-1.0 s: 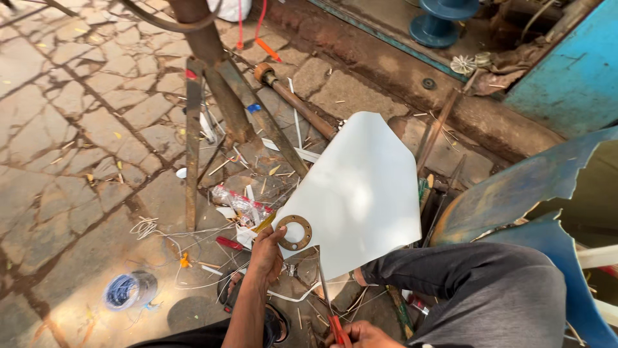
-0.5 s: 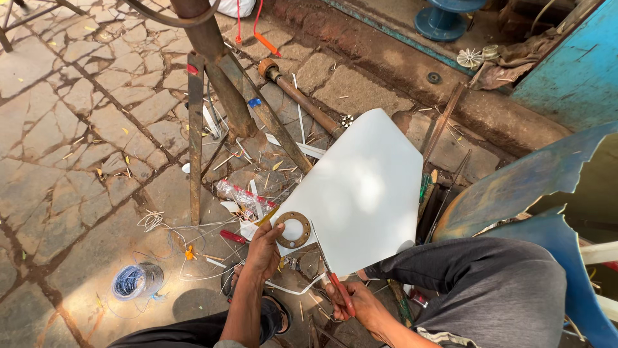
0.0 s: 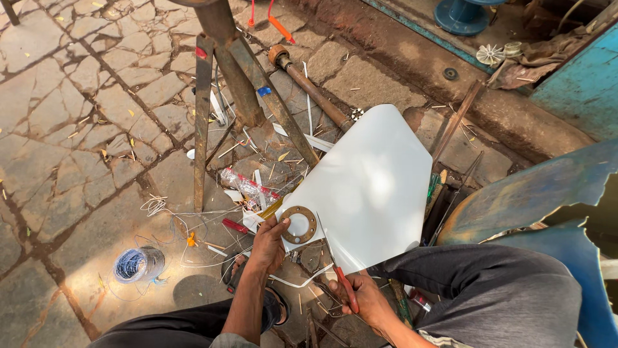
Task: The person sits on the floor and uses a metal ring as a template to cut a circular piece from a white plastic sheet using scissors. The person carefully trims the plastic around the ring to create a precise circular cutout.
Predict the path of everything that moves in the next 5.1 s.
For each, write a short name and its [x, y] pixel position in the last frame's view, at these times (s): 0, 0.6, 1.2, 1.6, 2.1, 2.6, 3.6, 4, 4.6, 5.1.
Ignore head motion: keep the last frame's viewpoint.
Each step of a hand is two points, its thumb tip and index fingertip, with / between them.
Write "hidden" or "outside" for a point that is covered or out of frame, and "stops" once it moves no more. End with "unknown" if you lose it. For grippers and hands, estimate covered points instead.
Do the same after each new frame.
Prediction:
large white plastic sheet: [372, 189] [371, 195] [366, 200] [367, 196] [349, 215] [332, 225] [352, 227] [356, 230] [429, 115] [465, 161]
metal ring with holes: [298, 225] [304, 235] [310, 242] [311, 239] [272, 254] [264, 264] [285, 276] [284, 283] [279, 250] [278, 221]
red-handled scissors: [338, 271] [340, 268] [343, 263] [344, 255] [335, 265] [335, 274] [339, 274] [336, 267] [470, 137] [418, 209]
small white plastic square: hidden hidden hidden hidden hidden hidden [285, 283] [284, 286] [277, 252] [280, 224]
left hand: [287, 220]/[292, 213] [294, 230]/[301, 221] [298, 237]/[306, 228] [298, 233]/[302, 228] [262, 243]/[267, 240] [259, 251]/[265, 246] [281, 264]/[281, 245] [282, 270]/[293, 260] [269, 238]/[280, 233] [265, 215]/[273, 205]
right hand: [330, 280]/[343, 299] [334, 280]/[341, 298] [338, 271]/[348, 289] [341, 263]/[346, 281] [337, 285]/[341, 271] [336, 299]/[334, 262] [344, 279]/[335, 258] [348, 265]/[337, 253] [458, 148]/[468, 138] [407, 215]/[408, 222]

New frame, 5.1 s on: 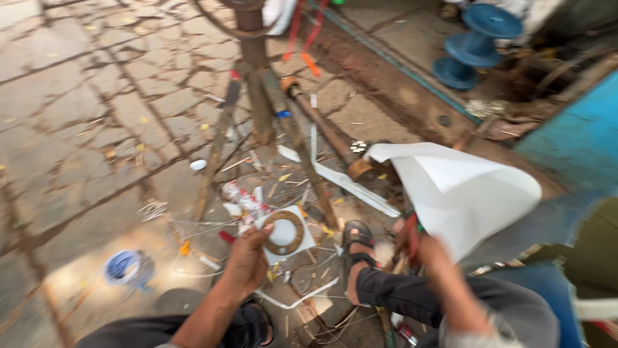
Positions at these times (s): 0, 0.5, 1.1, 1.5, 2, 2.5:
large white plastic sheet: [459, 193] [393, 177] stops
metal ring with holes: [283, 233] [307, 271] [310, 275] [260, 243] [270, 248] [277, 252]
red-handled scissors: [412, 235] [354, 243] [356, 247] [312, 297] [306, 296] [313, 293]
small white plastic square: [285, 236] [310, 273] [312, 277] [261, 244] [271, 248] [277, 252]
left hand: [272, 225]/[279, 217] [312, 272]/[308, 256] [322, 282]/[316, 263] [276, 242]/[265, 232] [285, 246]/[273, 234] [290, 251]/[276, 240]
right hand: [402, 240]/[402, 247] [333, 266]/[342, 262] [339, 273]/[343, 273] [309, 314]/[306, 317] [298, 313]/[302, 319] [300, 309]/[309, 318]

